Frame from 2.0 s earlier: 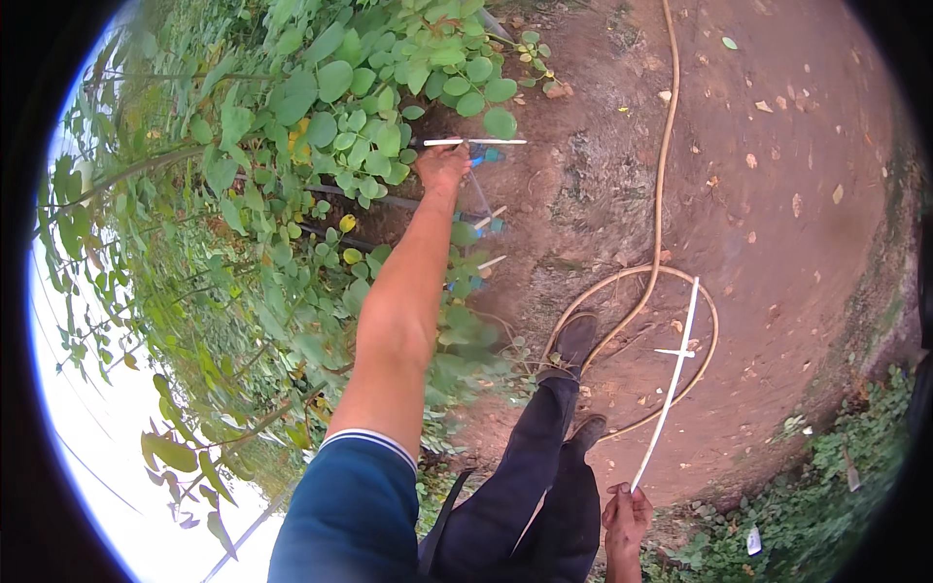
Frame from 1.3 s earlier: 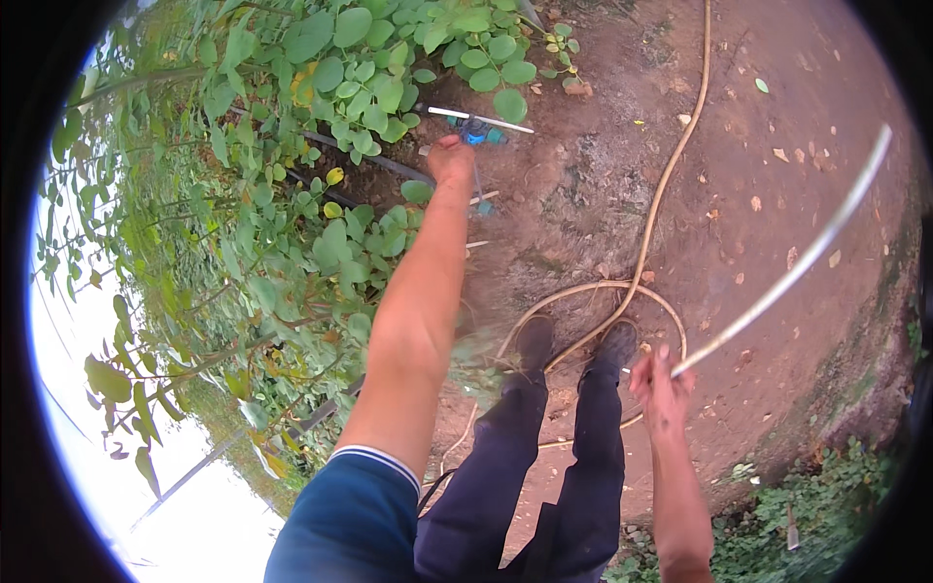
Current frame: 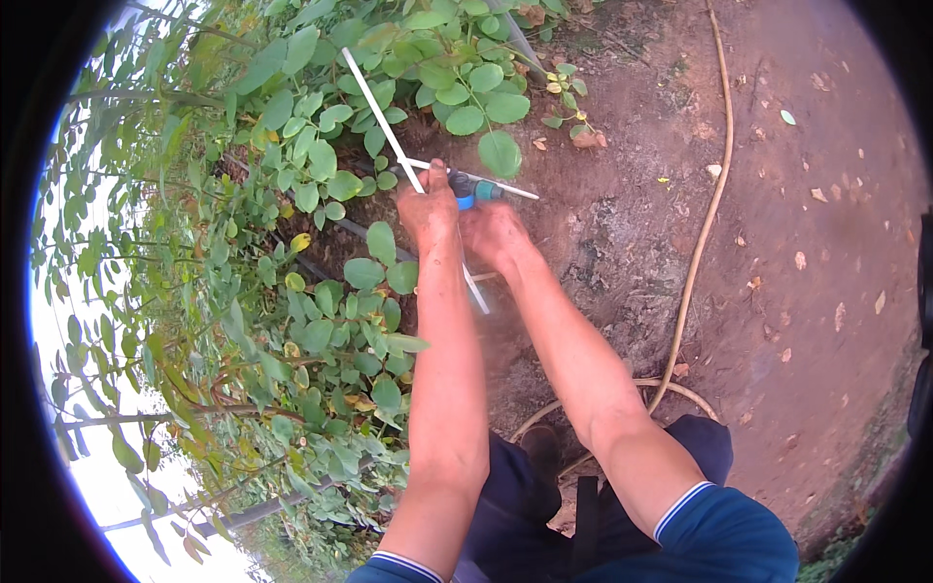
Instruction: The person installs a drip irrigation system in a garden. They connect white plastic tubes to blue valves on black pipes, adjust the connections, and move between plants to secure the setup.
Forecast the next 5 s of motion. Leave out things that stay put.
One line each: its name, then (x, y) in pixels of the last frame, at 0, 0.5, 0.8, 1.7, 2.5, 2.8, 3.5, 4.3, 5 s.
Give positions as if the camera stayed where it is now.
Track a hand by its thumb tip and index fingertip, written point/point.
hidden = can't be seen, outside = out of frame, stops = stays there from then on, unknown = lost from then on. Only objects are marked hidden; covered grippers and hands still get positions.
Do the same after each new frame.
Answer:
long white plastic tube: (414, 181) (415, 176) (421, 182) (426, 154) (433, 148) (431, 154) (427, 172) (439, 174) (558, 216)
blue valve with teal collar: (466, 191) (467, 192) (468, 190) (482, 187) (487, 187) (485, 185) (473, 191) (477, 190) (463, 192)
left hand: (439, 166)/(440, 180) (446, 164)/(437, 168) (450, 165)/(444, 164) (459, 161)/(452, 163) (465, 162)/(457, 158) (464, 164)/(456, 161) (458, 162)/(452, 161) (448, 164)/(443, 166) (407, 203)/(409, 199)
right hand: (469, 195)/(459, 198) (471, 196)/(460, 194) (464, 206)/(464, 187) (464, 207)/(474, 204) (466, 207)/(479, 208) (467, 203)/(478, 198) (484, 195)/(469, 191) (480, 230)/(476, 223) (535, 333)/(530, 342)

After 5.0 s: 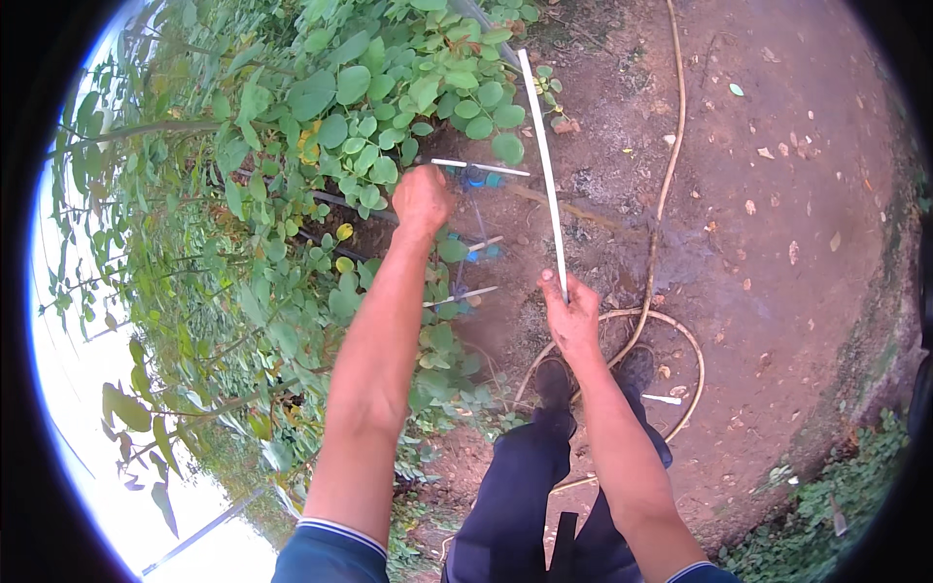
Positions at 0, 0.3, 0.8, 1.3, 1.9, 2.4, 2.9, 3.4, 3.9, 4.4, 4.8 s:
long white plastic tube: (551, 192) (602, 199) (529, 146) (552, 154) (509, 141) (512, 140) (526, 139) (602, 280) (669, 355) (664, 442) (448, 535)
black drip irrigation pipe: (415, 161) (413, 162) (455, 175) (455, 175) (454, 175) (455, 174) (456, 176) hidden hidden hidden hidden
left hand: (435, 191)/(437, 187) (430, 199)/(430, 175) (456, 186)/(471, 161) (463, 186)/(475, 169) (459, 188)/(468, 180) (467, 191)/(471, 183) (459, 185)/(467, 173) (427, 175)/(429, 157) (461, 205)/(465, 197) (443, 546)/(448, 547) (448, 577)/(452, 579)
right hand: (545, 273)/(541, 281) (565, 266)/(552, 273) (500, 198)/(493, 210) (501, 195)/(497, 201) (478, 189)/(481, 190) (473, 187)/(484, 192) (483, 199)/(489, 200) (591, 367)/(585, 371) (663, 437)/(661, 441) (679, 507)/(681, 511) outside

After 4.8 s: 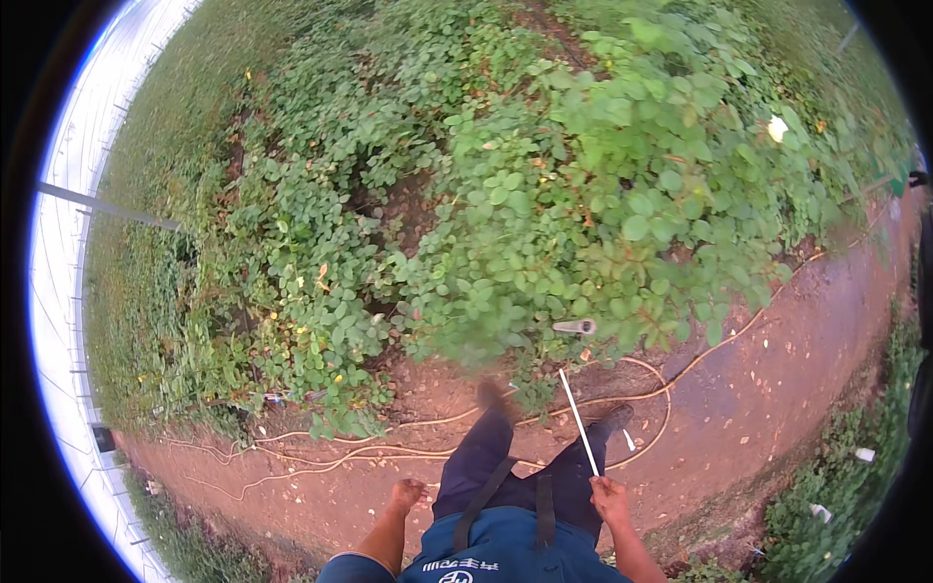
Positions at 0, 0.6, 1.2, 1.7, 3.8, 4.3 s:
long white plastic tube: (580, 426) (497, 247) (474, 148) (518, 131) (623, 108) (637, 106)
black drip irrigation pipe: hidden (562, 42) (562, 42) (562, 42) (606, 81) (604, 82)
left hand: (420, 481)/(422, 484) (353, 356)/(355, 354) (324, 179)/(324, 180) (414, 79)/(417, 80) (573, 50)/(576, 50) (566, 50)/(572, 49)
right hand: (593, 478)/(591, 487) (503, 313)/(498, 319) (446, 194)/(443, 200) (475, 159)/(471, 163) (589, 108)/(587, 110) (590, 106)/(584, 106)

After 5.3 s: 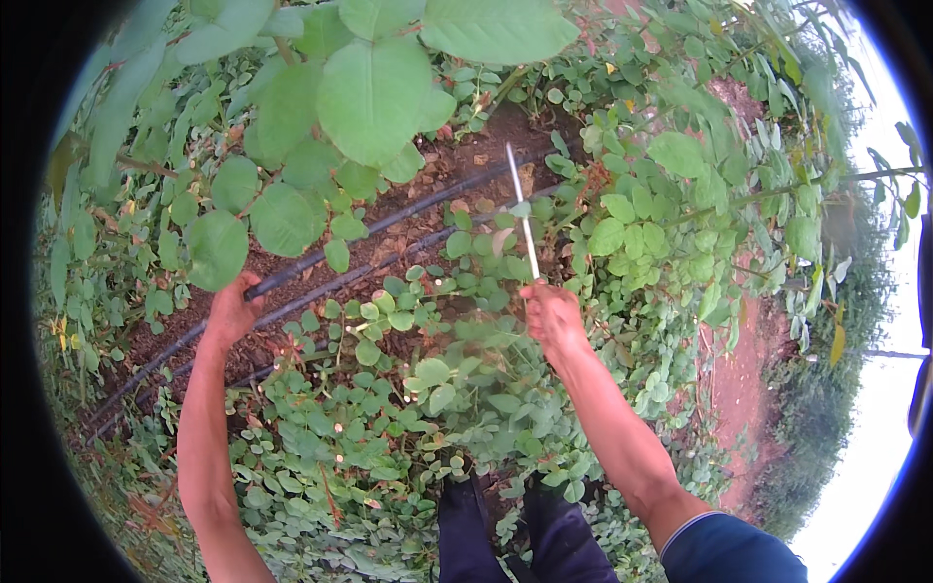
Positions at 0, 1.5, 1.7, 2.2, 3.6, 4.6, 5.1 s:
long white plastic tube: (523, 216) (523, 218) (521, 218) (546, 187) (546, 235) (568, 280) (557, 306)
black drip irrigation pipe: (367, 232) (369, 223) (370, 220) (371, 219) (318, 261) (247, 253) (357, 211)
left hand: (259, 302)/(257, 290) (263, 298)/(260, 290) (262, 295)/(260, 287) (263, 291)/(264, 283) (267, 305)/(266, 294) (242, 272)/(237, 260) (239, 286)/(238, 277)
right hand: (540, 280)/(525, 296) (538, 291)/(526, 305) (536, 289)/(525, 301) (553, 275)/(538, 286) (536, 357)/(523, 377) (595, 391)/(592, 397) (579, 414)/(565, 431)

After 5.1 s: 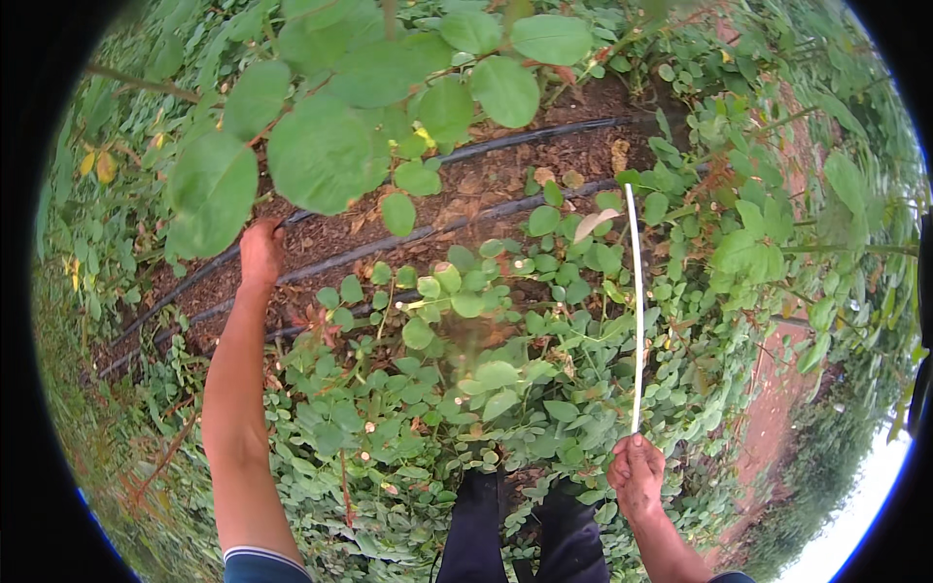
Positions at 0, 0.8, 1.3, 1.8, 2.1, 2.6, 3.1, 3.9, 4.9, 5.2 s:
long white plastic tube: (640, 310) (639, 308) (626, 324) (617, 341) (601, 391) (621, 482) (721, 491) (813, 408) (855, 311) (899, 285)
black drip irrigation pipe: (430, 162) (450, 158) (479, 155) (496, 154) (513, 204) (513, 204) hidden hidden hidden hidden
left hand: (277, 233)/(278, 223) (277, 234)/(274, 218) (274, 238)/(271, 223) (281, 240)/(281, 229) (258, 284)/(260, 281) (423, 434)/(424, 426) (544, 542)/(546, 538) (745, 434)/(745, 437) (824, 387)/(824, 382) (848, 376)/(848, 369)
right hand: (639, 437)/(619, 452) (634, 440)/(617, 453) (629, 455)/(605, 464) (619, 468)/(596, 476) (609, 506)/(584, 508) (639, 543)/(625, 542) (721, 541)/(711, 548) (807, 458)/(802, 467) (846, 364)/(842, 371) (890, 338)/(885, 347)

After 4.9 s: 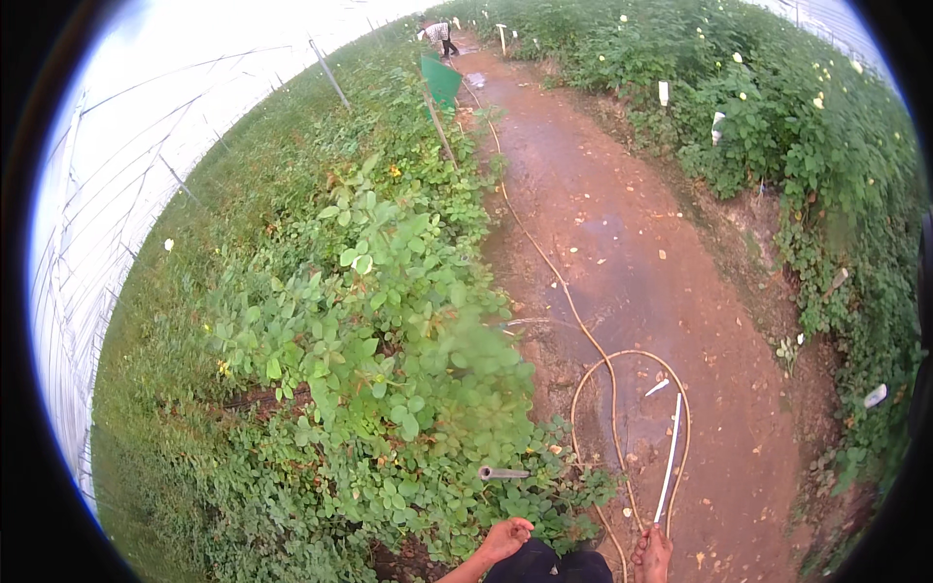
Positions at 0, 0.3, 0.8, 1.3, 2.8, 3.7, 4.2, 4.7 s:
long white plastic tube: (672, 459) (676, 402) (705, 402) (586, 317) (519, 309) (514, 305) (514, 306) (508, 315)
left hand: (525, 534)/(531, 530) (498, 514)/(504, 508) (486, 487)/(490, 481) (544, 328)/(543, 326) (495, 346)/(489, 345) (489, 345)/(496, 340) (489, 344)/(495, 339) (504, 341)/(495, 339)
right hand: (655, 528)/(645, 536) (659, 486)/(648, 500) (650, 432)/(631, 447) (566, 348)/(556, 365) (517, 331)/(515, 343) (504, 329)/(505, 338) stops

